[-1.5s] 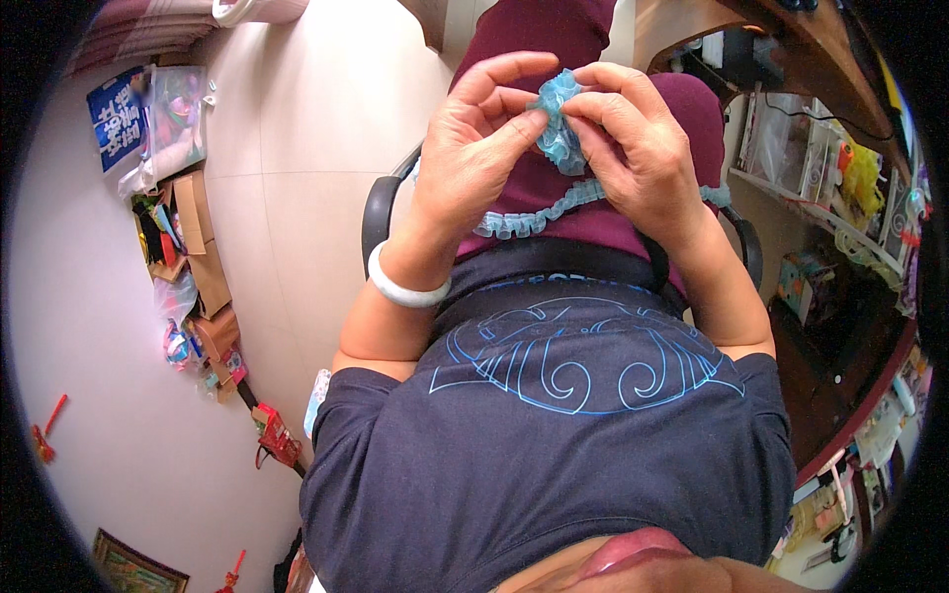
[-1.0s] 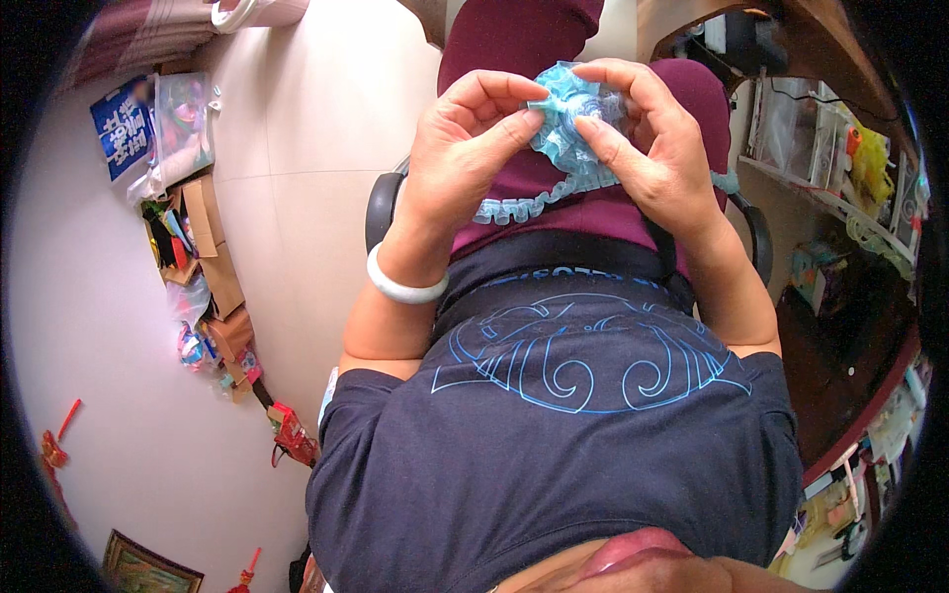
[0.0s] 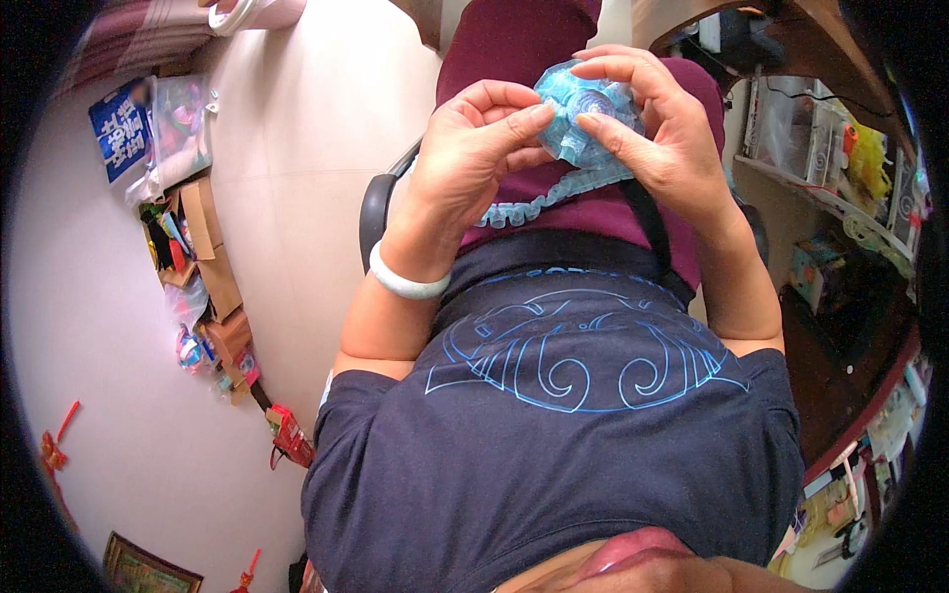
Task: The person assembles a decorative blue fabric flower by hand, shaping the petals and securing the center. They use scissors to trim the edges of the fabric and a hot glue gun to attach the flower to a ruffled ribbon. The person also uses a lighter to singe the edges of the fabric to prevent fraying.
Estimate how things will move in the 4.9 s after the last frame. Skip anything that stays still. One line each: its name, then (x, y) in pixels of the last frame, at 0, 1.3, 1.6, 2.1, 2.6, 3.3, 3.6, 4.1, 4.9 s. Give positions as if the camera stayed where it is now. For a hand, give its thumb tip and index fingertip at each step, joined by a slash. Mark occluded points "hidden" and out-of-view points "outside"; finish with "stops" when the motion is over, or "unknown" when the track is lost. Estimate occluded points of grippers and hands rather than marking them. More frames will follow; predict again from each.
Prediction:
blue fabric flower: (587, 113) (593, 71) (584, 60) (598, 56) (599, 62) (611, 65) (616, 66) (609, 62) (587, 50)
yellow hot glue gun: hidden hidden hidden (712, 168) (701, 166) (706, 177) (710, 182) (795, 180) hidden
left hand: (532, 102)/(540, 91) (486, 46)/(547, 58) (515, 56)/(541, 54) (534, 64)/(558, 56) (541, 70)/(562, 60) (553, 60)/(576, 52) (573, 73)/(578, 53) (565, 72)/(572, 49) (551, 69)/(549, 43)

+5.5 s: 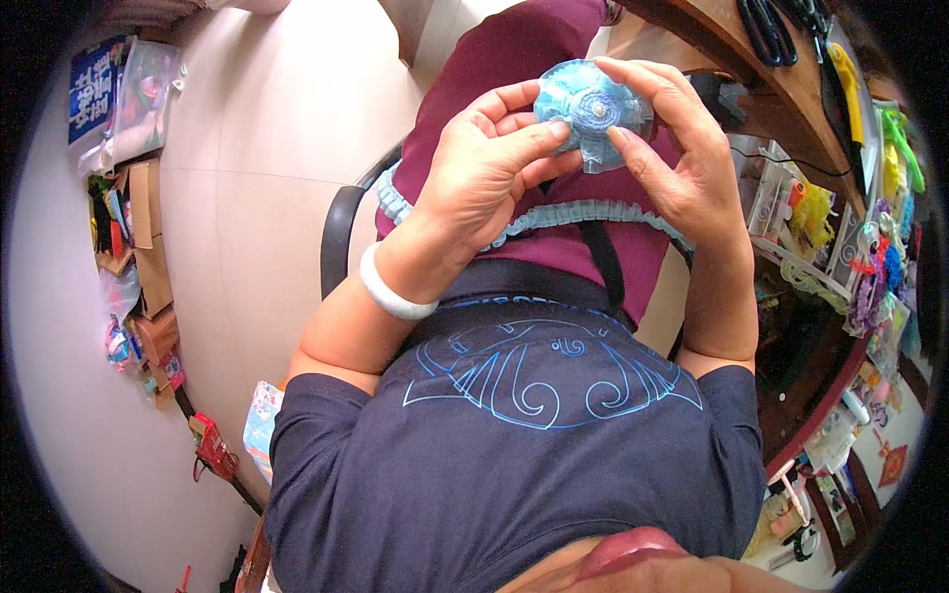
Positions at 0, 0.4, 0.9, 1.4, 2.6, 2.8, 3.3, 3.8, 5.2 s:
blue fabric flower: (593, 113) (585, 117) (579, 133) (584, 121) (569, 128) (576, 128) (579, 190) (533, 296) (537, 329)
left hand: (562, 123)/(550, 89) (553, 128)/(557, 96) (554, 134)/(556, 103) (554, 127)/(543, 93) (540, 120)/(537, 91) (552, 129)/(540, 86) (523, 158)/(549, 119) (497, 307)/(500, 199) (497, 327)/(513, 245)
right hand: (621, 133)/(609, 65) (615, 134)/(600, 82) (611, 153)/(595, 98) (612, 142)/(596, 87) (599, 153)/(582, 105) (608, 153)/(592, 106) (607, 221)/(593, 168) (569, 324)/(540, 316) (565, 348)/(544, 366)

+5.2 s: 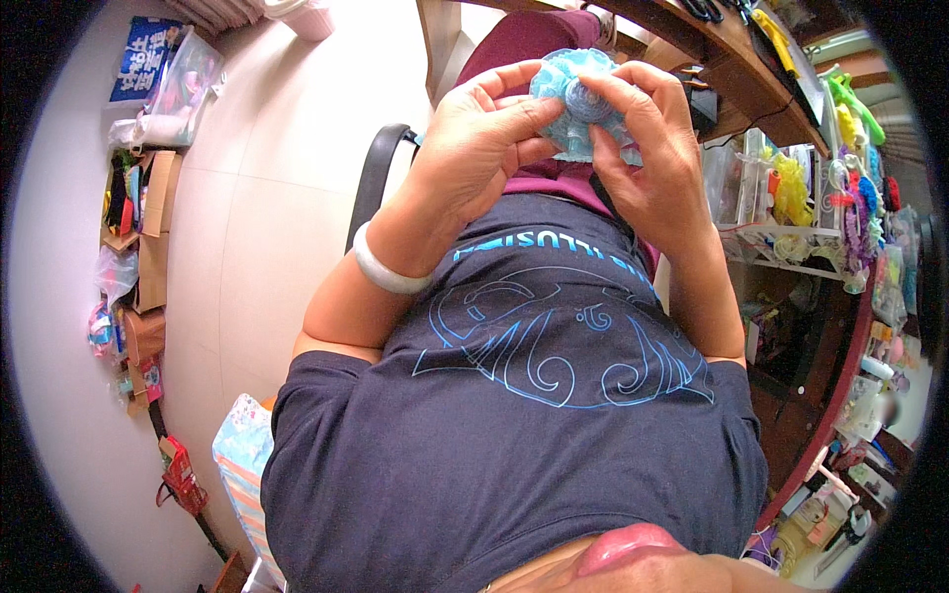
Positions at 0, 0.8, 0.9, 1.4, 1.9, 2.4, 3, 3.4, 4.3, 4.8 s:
blue fabric flower: (580, 102) (579, 92) (573, 89) (569, 69) (570, 51) (570, 57) (577, 59) (580, 58) (573, 65) (575, 65)
left hand: (551, 95)/(553, 70) (531, 71)/(568, 88) (543, 85)/(568, 92) (545, 68)/(557, 72) (549, 48)/(557, 55) (554, 53)/(555, 57) (551, 45)/(551, 53) (530, 24)/(547, 43) (547, 62)/(544, 52) (549, 54)/(540, 56)
right hand: (604, 133)/(593, 76) (595, 124)/(596, 68) (593, 120)/(591, 65) (582, 96)/(582, 45) (582, 79)/(583, 33) (584, 61)/(603, 33) (579, 63)/(576, 54) (593, 58)/(580, 53) (576, 70)/(571, 63) (573, 74)/(573, 64)

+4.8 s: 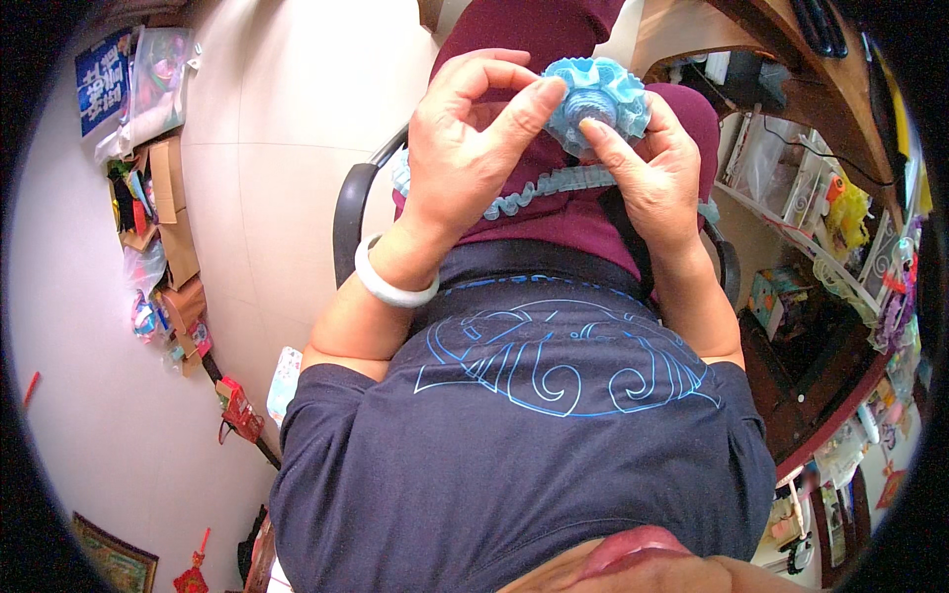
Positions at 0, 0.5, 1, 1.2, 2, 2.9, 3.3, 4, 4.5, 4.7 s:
blue fabric flower: (593, 108) (586, 109) (596, 112) (595, 116) (589, 137) (607, 120) (607, 122) (600, 125) stops
left hand: (548, 96)/(537, 86) (546, 95)/(533, 75) (541, 73)/(548, 52) (542, 84)/(546, 46) (523, 132)/(548, 102) (559, 127)/(559, 108) (558, 137)/(559, 115) (552, 153)/(559, 138) (560, 161)/(573, 142) (556, 136)/(561, 106)
right hand: (588, 128)/(593, 97) (590, 124)/(587, 96) (611, 117)/(595, 90) (617, 120)/(591, 100) (612, 128)/(582, 128) (602, 144)/(578, 120) (591, 143)/(577, 130) (601, 136)/(575, 139) stops

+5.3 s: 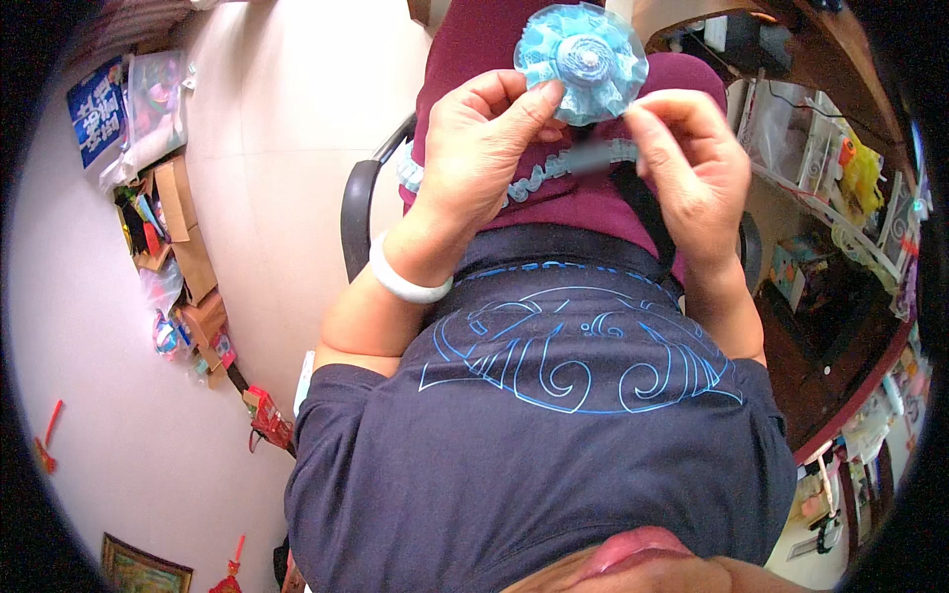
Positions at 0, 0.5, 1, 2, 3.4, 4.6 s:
blue fabric flower: (581, 62) (589, 50) (584, 54) (568, 24) outside outside
left hand: (553, 86)/(555, 85) (570, 90)/(569, 90) (561, 81)/(571, 89) (550, 56)/(553, 73) (553, 39)/(566, 39) (548, 36)/(564, 45)
right hand: (632, 115)/(637, 106) (600, 100)/(590, 106) (605, 98)/(607, 102) unknown

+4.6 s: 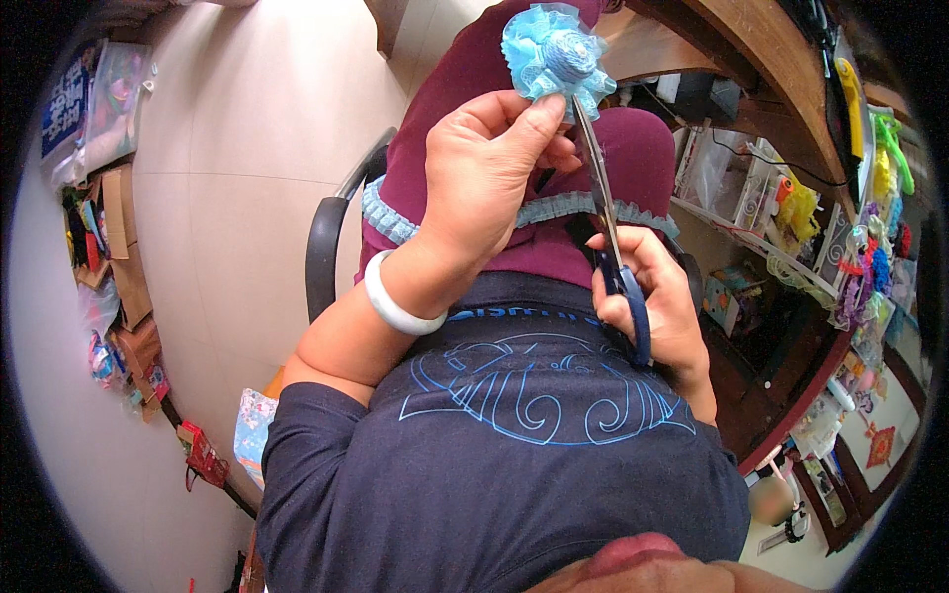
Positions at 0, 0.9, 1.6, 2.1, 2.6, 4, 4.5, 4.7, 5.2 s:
blue fabric flower: (558, 59) (628, 126) (623, 148) (613, 140) (618, 138) (612, 126) (610, 118) (608, 121) (600, 141)
dark-handled scissors: (611, 245) hidden (812, 98) stops
left hand: (552, 102)/(561, 110) (592, 156)/(592, 158) (597, 169)/(597, 165) (587, 159)/(588, 158) (587, 164)/(598, 162) (570, 139)/(591, 142) (574, 138)/(584, 133) (571, 145)/(582, 138) (566, 150)/(573, 145)
right hand: (584, 313)/(597, 242) (767, 85)/(748, 41) (625, 159)/(629, 81) (614, 149)/(617, 78) (623, 150)/(626, 76) (619, 131)/(632, 74) (629, 129)/(640, 77) (630, 129)/(641, 81) (630, 138)/(644, 87)

